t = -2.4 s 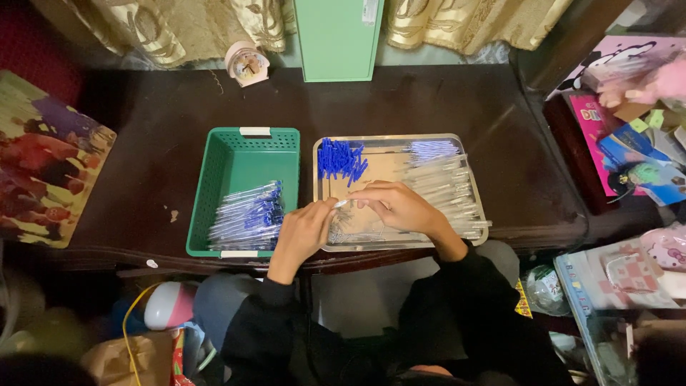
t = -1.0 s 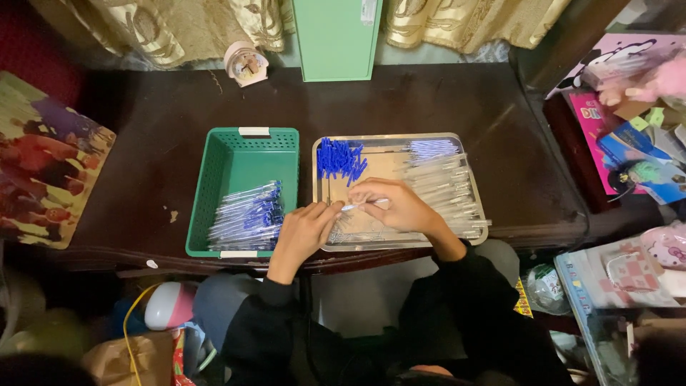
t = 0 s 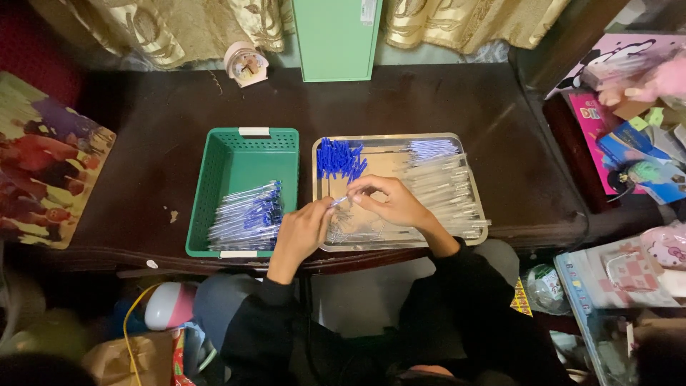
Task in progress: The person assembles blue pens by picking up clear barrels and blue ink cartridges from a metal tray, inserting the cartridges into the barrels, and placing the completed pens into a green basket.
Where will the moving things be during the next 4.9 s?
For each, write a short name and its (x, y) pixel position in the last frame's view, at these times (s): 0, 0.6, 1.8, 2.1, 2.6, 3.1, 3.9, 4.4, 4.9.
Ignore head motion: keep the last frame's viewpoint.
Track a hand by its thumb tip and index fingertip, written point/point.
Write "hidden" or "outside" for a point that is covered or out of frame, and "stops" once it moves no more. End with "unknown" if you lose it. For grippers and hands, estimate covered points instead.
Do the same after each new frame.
blue pen top: hidden hidden (353, 155) (356, 153) (368, 147) (373, 175) (367, 191) stops
right hand: (354, 199)/(347, 187) (362, 170)/(352, 152) (355, 158)/(355, 156) (356, 153)/(358, 155) (364, 150)/(358, 144) (364, 181)/(362, 175) (356, 198)/(352, 189) (354, 199)/(351, 191) (352, 201)/(348, 194)

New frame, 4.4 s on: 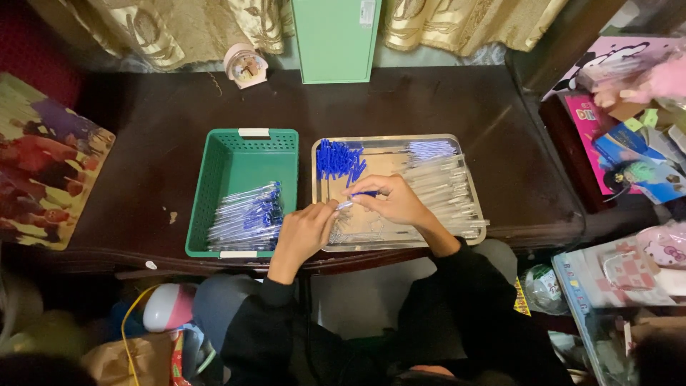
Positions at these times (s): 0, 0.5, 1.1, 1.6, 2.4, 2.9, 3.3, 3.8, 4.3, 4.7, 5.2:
blue pen top: (366, 194) (365, 196) (366, 197) (366, 196) (354, 203) (348, 206) (352, 200) (352, 199) (347, 202) (339, 205) (337, 205)
right hand: (354, 200)/(351, 192) (352, 202)/(348, 195) (354, 203)/(349, 197) (352, 204)/(349, 200) (348, 211)/(337, 200) (347, 211)/(329, 195) (350, 207)/(343, 195) (350, 204)/(346, 196) (349, 202)/(351, 192) (346, 207)/(344, 196) (346, 207)/(337, 196)

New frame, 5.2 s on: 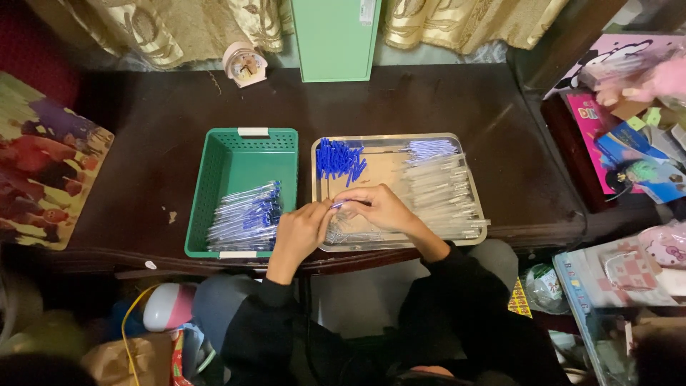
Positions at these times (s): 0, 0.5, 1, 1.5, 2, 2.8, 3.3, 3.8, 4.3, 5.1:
clear pen barrel: (330, 208) (316, 204) (247, 195) (248, 195) (248, 195) hidden hidden hidden hidden hidden
blue pen top: (338, 205) (328, 198) (270, 188) (270, 188) (270, 188) hidden hidden hidden hidden hidden
left hand: (335, 209)/(331, 204) (321, 207)/(320, 202) (254, 215)/(263, 206) (249, 219)/(254, 213) (243, 220)/(246, 209) (406, 213)/(410, 207) (431, 210)/(438, 193) (433, 213)/(435, 200) (428, 204)/(427, 196) (432, 198)/(431, 194)
right hand: (346, 207)/(337, 196) (355, 201)/(346, 191) (396, 169)/(388, 161) (395, 171)/(386, 165) (409, 165)/(402, 157) (422, 161)/(415, 151) stops

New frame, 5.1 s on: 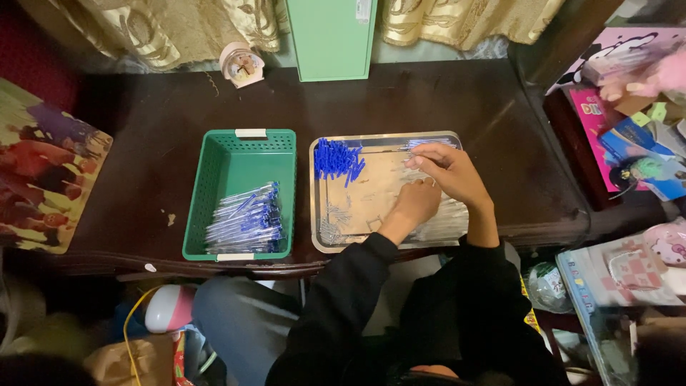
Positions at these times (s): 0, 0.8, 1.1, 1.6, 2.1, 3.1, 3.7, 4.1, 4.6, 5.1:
clear pen barrel: (432, 183) (397, 170) (365, 177) (331, 191) (327, 193) (328, 199) stops
small metal spring: hidden hidden hidden hidden hidden hidden (344, 228) (344, 221) (351, 193) (348, 194)
left hand: (431, 196)/(430, 192) (379, 195)/(393, 179) (346, 203)/(363, 176) (330, 195)/(327, 191) (325, 198)/(324, 196) (325, 205)/(327, 199) (324, 206)/(327, 199) (324, 206)/(327, 199) (327, 208)/(330, 202) (328, 208)/(331, 203)
right hand: (418, 161)/(411, 151) (429, 154)/(424, 146) (413, 162)/(407, 153) (363, 207)/(352, 201) (347, 233)/(347, 227) (351, 241)/(350, 237) (353, 239)/(350, 238) (353, 230)/(349, 228) (362, 193)/(355, 186) (354, 188)/(353, 182)

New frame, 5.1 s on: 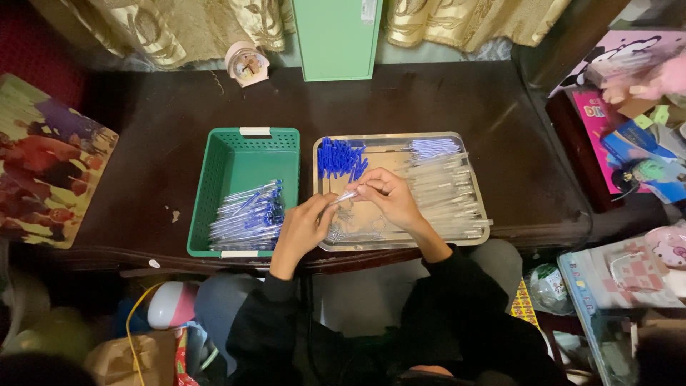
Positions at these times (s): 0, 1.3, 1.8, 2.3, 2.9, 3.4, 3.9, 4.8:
thin ink refill: hidden hidden hidden hidden (426, 144) (420, 140) (376, 177) (367, 190)
right hand: (361, 187)/(360, 181) (385, 150)/(381, 145) (424, 146)/(420, 140) (421, 150)/(423, 145) (424, 147)/(420, 148) (427, 145)/(422, 142) (389, 176)/(378, 177) (383, 189)/(355, 189)

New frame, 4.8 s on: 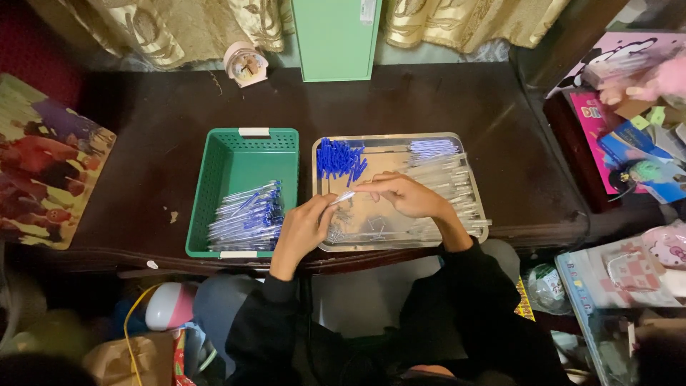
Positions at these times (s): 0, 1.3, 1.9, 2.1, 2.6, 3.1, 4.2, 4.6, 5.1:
thin ink refill: (367, 190) (358, 197) (352, 197) (346, 197) stops
blue pen top: hidden hidden hidden hidden hidden hidden (352, 156) (354, 153) (362, 186)
right hand: (382, 190)/(354, 189) (362, 200)/(347, 193) (365, 167)/(353, 168) (352, 150)/(348, 149) (349, 155)/(345, 151) (357, 159)/(348, 157) (351, 159)/(352, 157) (350, 156)/(348, 151) (359, 193)/(351, 185)

